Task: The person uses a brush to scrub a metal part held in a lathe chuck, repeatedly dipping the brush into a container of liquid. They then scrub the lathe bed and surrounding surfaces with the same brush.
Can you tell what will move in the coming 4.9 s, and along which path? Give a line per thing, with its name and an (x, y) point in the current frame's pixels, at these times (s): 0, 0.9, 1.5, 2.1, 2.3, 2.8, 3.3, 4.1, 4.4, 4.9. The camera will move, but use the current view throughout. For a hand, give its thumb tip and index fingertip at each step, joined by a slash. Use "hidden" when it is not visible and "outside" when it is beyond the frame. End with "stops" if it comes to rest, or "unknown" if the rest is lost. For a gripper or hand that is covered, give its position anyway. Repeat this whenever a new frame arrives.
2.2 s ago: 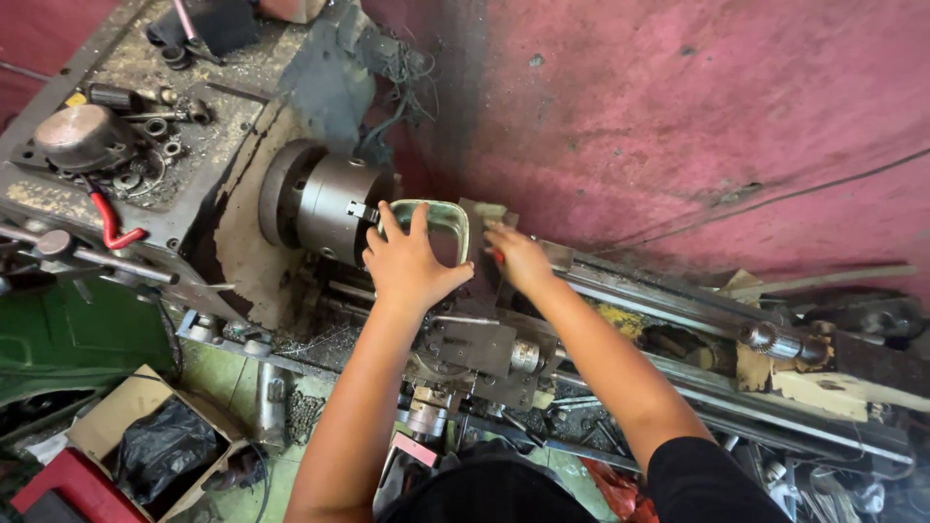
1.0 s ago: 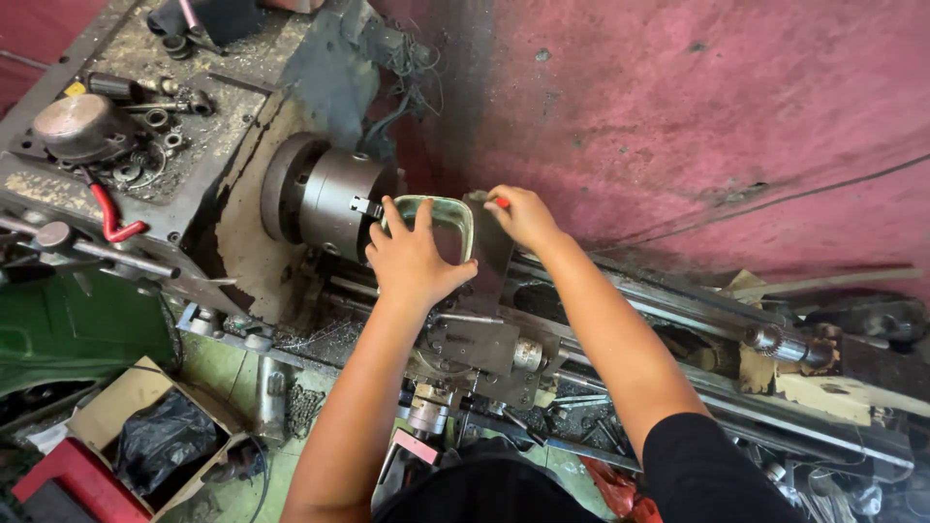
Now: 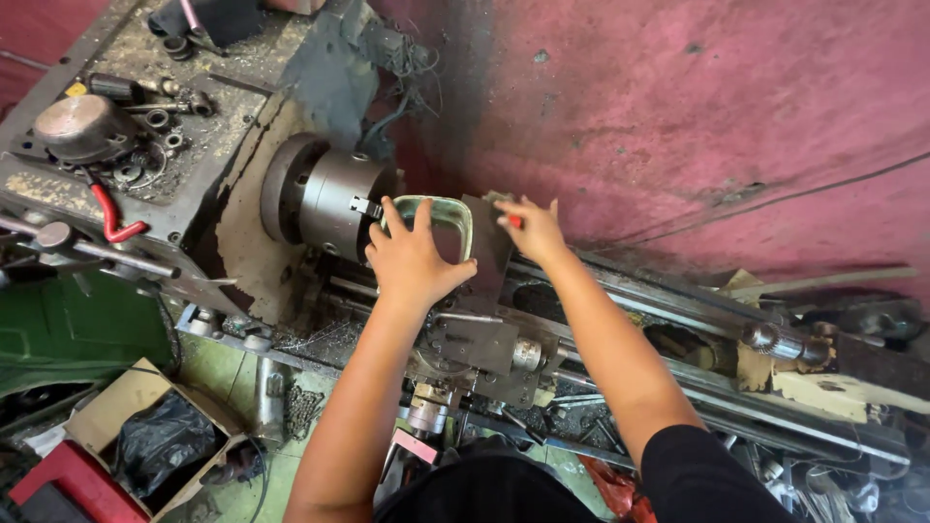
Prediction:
small red-handled paintbrush: (506, 211) (504, 222) (556, 181) (503, 229) (494, 250) (497, 191) (482, 260) (507, 236) (496, 240) (521, 222)
right hand: (499, 222)/(493, 206) (497, 213)/(497, 211) (548, 184)/(551, 183) (489, 229)/(491, 218) (478, 264)/(475, 254) (493, 196)/(495, 183) (491, 270)/(483, 263) (500, 242)/(495, 229) (496, 250)/(487, 236) (517, 231)/(516, 215)

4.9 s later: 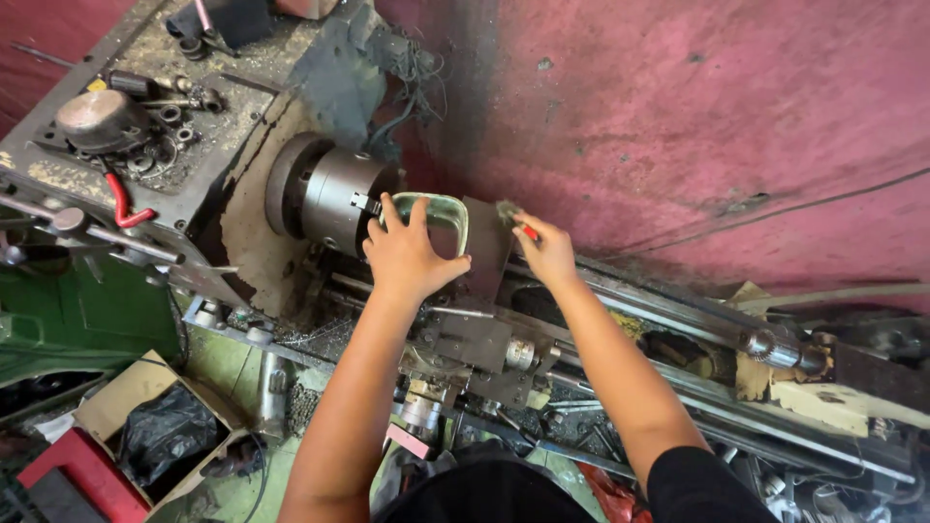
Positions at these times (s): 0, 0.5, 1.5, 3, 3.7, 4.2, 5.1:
small red-handled paintbrush: (519, 222) (515, 261) (513, 269) (544, 312) (549, 312) (586, 349) (597, 360)
square pale green plastic container: (427, 230) (427, 231) (428, 231) (432, 233) (446, 231) (487, 243) (480, 258)
left hand: (474, 262)/(423, 204) (471, 263)/(422, 204) (472, 266)/(423, 205) (473, 269)/(431, 207) (485, 279)/(451, 208) (499, 292)/(497, 216) (465, 302)/(514, 243)
right hand: (515, 231)/(514, 216) (508, 266)/(502, 255) (510, 280)/(508, 266) (540, 323)/(538, 313) (543, 317)/(539, 304) (596, 357)/(592, 345) (603, 368)/(604, 357)

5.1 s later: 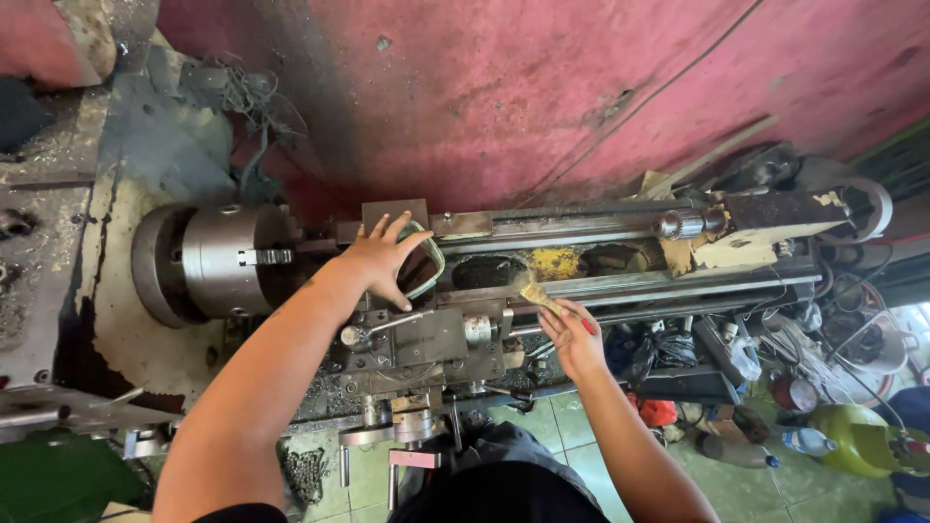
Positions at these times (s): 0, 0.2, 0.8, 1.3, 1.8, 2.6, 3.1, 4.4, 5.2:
small red-handled paintbrush: (552, 305) (548, 299) (440, 268) (463, 258) (547, 238) (489, 283) (540, 273) (576, 293) (561, 289)
left hand: (410, 311)/(431, 234) (421, 275)/(420, 221) (422, 282)/(411, 265) (446, 291)/(436, 266) (551, 345)/(548, 302) (523, 333)/(500, 311) (527, 328)/(494, 327) (531, 324)/(494, 330) (532, 314)/(494, 333)
right hand: (560, 310)/(557, 299) (557, 305)/(556, 295) (438, 278)/(431, 268) (464, 268)/(455, 258) (565, 245)/(563, 238) (480, 290)/(474, 279) (542, 279)/(534, 273) (577, 295)/(570, 289) (565, 296)/(560, 290)

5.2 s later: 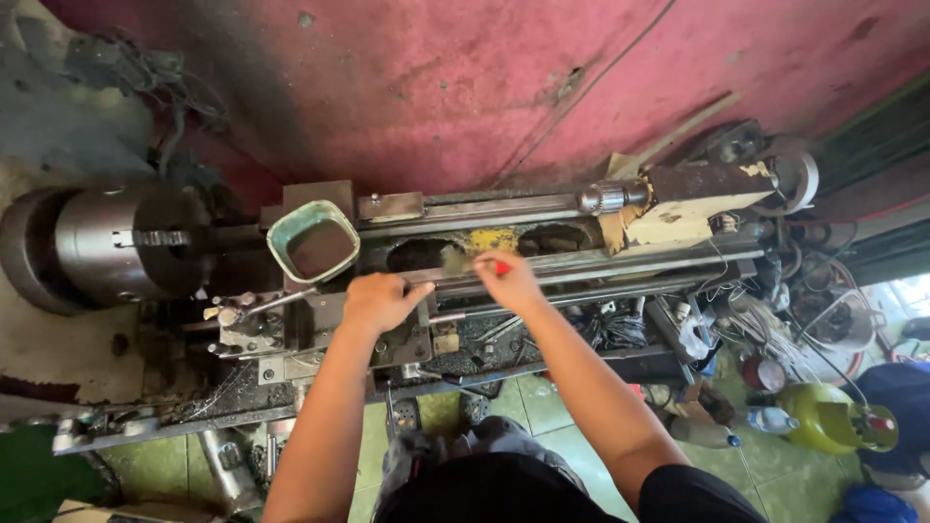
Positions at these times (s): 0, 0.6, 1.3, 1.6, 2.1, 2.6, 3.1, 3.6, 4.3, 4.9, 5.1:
small red-handled paintbrush: (475, 263) (486, 266) (562, 250) (591, 252) (529, 271) (604, 251) (519, 263) (518, 258) (503, 257) (457, 251) (426, 247)
right hand: (479, 270)/(473, 265) (483, 272)/(481, 269) (557, 257)/(555, 251) (586, 256)/(589, 251) (523, 282)/(529, 280) (603, 245)/(604, 248) (522, 262)/(519, 258) (517, 254)/(519, 251) (500, 254)/(500, 252) (459, 230)/(465, 250) (430, 225)/(446, 233)

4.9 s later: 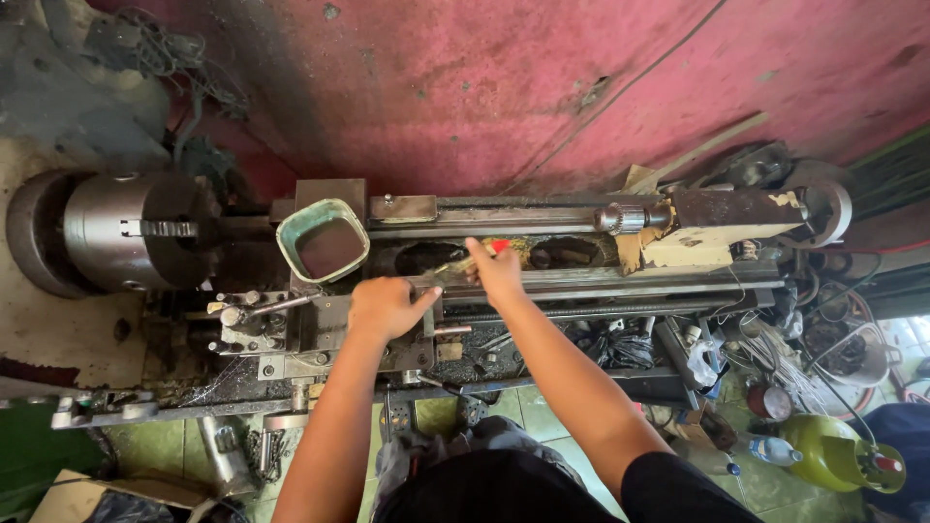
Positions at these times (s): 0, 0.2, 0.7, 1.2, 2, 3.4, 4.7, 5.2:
small red-handled paintbrush: (468, 261) (436, 254) (456, 264) (460, 265) (487, 283) (522, 281) (516, 287) (513, 287)
left hand: (438, 293)/(400, 317) (433, 291)/(400, 317) (433, 295)/(404, 313) (434, 295)/(403, 312) (439, 293)/(403, 318) (438, 337)/(431, 311) (444, 322)/(436, 283) (425, 342)/(436, 281)
right hand: (471, 241)/(476, 261) (442, 233)/(457, 241) (450, 259)/(457, 263) (458, 254)/(464, 257) (484, 285)/(489, 281) (517, 281)/(523, 279) (517, 292)/(516, 286) (515, 289)/(513, 282)

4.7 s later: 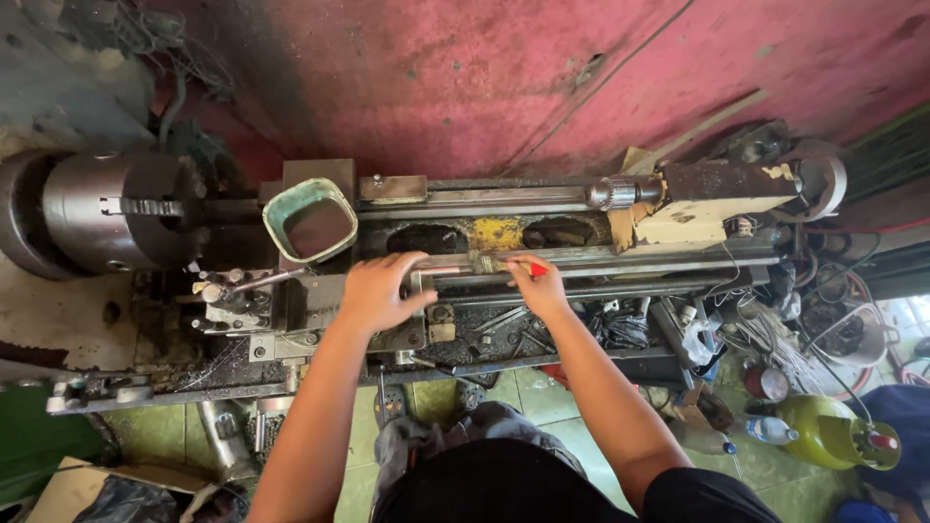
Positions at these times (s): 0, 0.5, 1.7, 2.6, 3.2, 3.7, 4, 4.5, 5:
small red-handled paintbrush: (509, 264) (505, 264) (477, 258) (505, 257) (483, 258) (485, 255) (486, 254) (497, 246) (493, 259)
left hand: (434, 298)/(426, 259) (416, 320)/(426, 257) (438, 292)/(421, 287) (434, 298)/(421, 280) (423, 274)/(422, 277) (435, 299)/(435, 271) (438, 314)/(422, 276) (440, 296)/(421, 284) (435, 274)/(423, 286)
right hand: (509, 270)/(508, 264) (507, 266)/(505, 260) (481, 251)/(482, 249) (502, 261)/(496, 252) (476, 265)/(472, 254) (485, 261)/(479, 251) (481, 258)/(477, 247) (497, 252)/(495, 246) (491, 266)/(484, 256)

